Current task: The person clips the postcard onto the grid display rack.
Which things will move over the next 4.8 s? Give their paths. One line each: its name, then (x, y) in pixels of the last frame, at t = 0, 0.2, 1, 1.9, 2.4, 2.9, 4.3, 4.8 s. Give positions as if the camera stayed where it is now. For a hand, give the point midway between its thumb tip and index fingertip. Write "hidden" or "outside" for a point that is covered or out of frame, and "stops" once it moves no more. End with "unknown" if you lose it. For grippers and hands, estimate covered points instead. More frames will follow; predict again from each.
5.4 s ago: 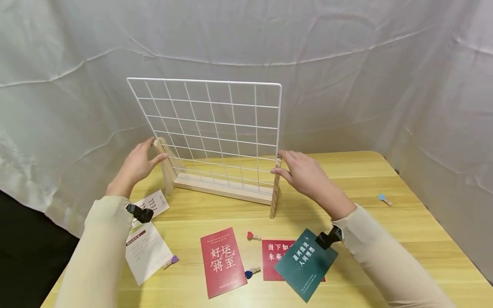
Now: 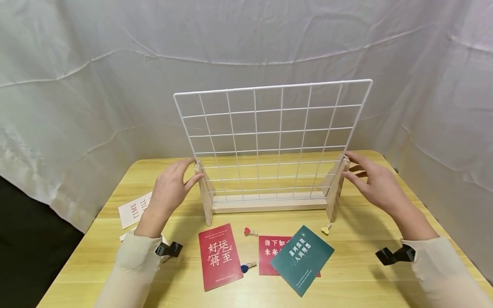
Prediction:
left hand: (200, 168) (198, 170) (216, 192) (259, 224) (276, 240) (284, 256) (286, 261) (280, 261)
right hand: (345, 164) (345, 164) (351, 180) (336, 213) (330, 222) (327, 227) (326, 233) (326, 233)

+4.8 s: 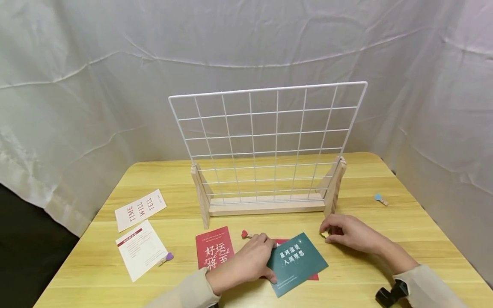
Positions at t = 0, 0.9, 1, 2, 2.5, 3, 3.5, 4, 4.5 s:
dark green postcard: (294, 264) (291, 266) (291, 266) (293, 262) (292, 259) (294, 247) (295, 231) (300, 216) (301, 205)
yellow heart wooden clip: (325, 234) (326, 235) (326, 235) (329, 229) (331, 224) (328, 217) (327, 208) (328, 193) (329, 180)
left hand: (278, 264) (277, 267) (277, 267) (281, 265) (277, 255) (279, 236) (280, 219) (283, 205) (286, 195)
right hand: (323, 236) (323, 237) (324, 237) (327, 233) (330, 226) (328, 218) (328, 208) (331, 194) (332, 178)

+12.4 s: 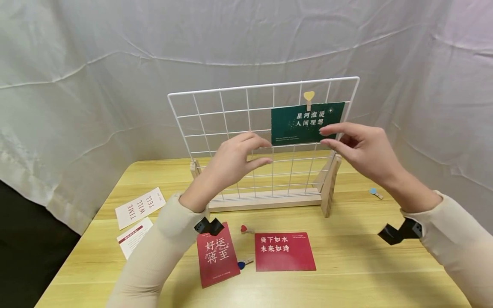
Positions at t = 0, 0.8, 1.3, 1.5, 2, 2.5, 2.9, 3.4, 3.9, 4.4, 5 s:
left hand: (272, 155) (257, 186) (252, 199) (250, 203) (247, 214) (248, 223) (248, 227) (247, 230) (245, 231) (246, 231) (247, 225)
right hand: (325, 139) (322, 176) (317, 198) (315, 205) (308, 221) (301, 234) (298, 240) (299, 244) stops

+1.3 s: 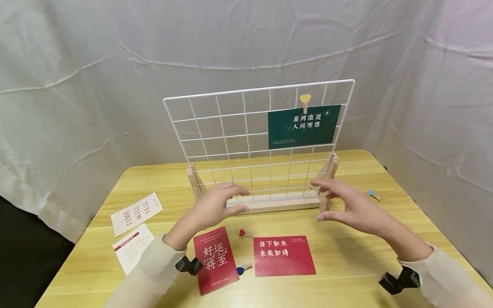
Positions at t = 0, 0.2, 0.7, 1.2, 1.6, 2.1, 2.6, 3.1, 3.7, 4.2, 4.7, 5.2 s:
red landscape postcard with white text: (283, 256) (283, 256) (283, 256) (283, 256) (283, 256) (283, 256) (284, 255) (286, 256) (285, 253) (286, 249) (285, 243) (283, 236)
red heart wooden clip: (245, 234) (245, 234) (245, 234) (245, 234) (245, 234) (246, 235) (244, 235) (246, 235) (247, 229) (244, 224) (242, 219) (238, 211)
left hand: (250, 203) (248, 207) (245, 218) (247, 227) (247, 231) (246, 234) (244, 235) (245, 235) (246, 229) (244, 224) (242, 220) (238, 211)
right hand: (315, 201) (313, 208) (307, 223) (300, 237) (297, 243) (298, 247) (299, 251) (301, 252) (300, 249) (301, 244) (302, 231) (301, 219)

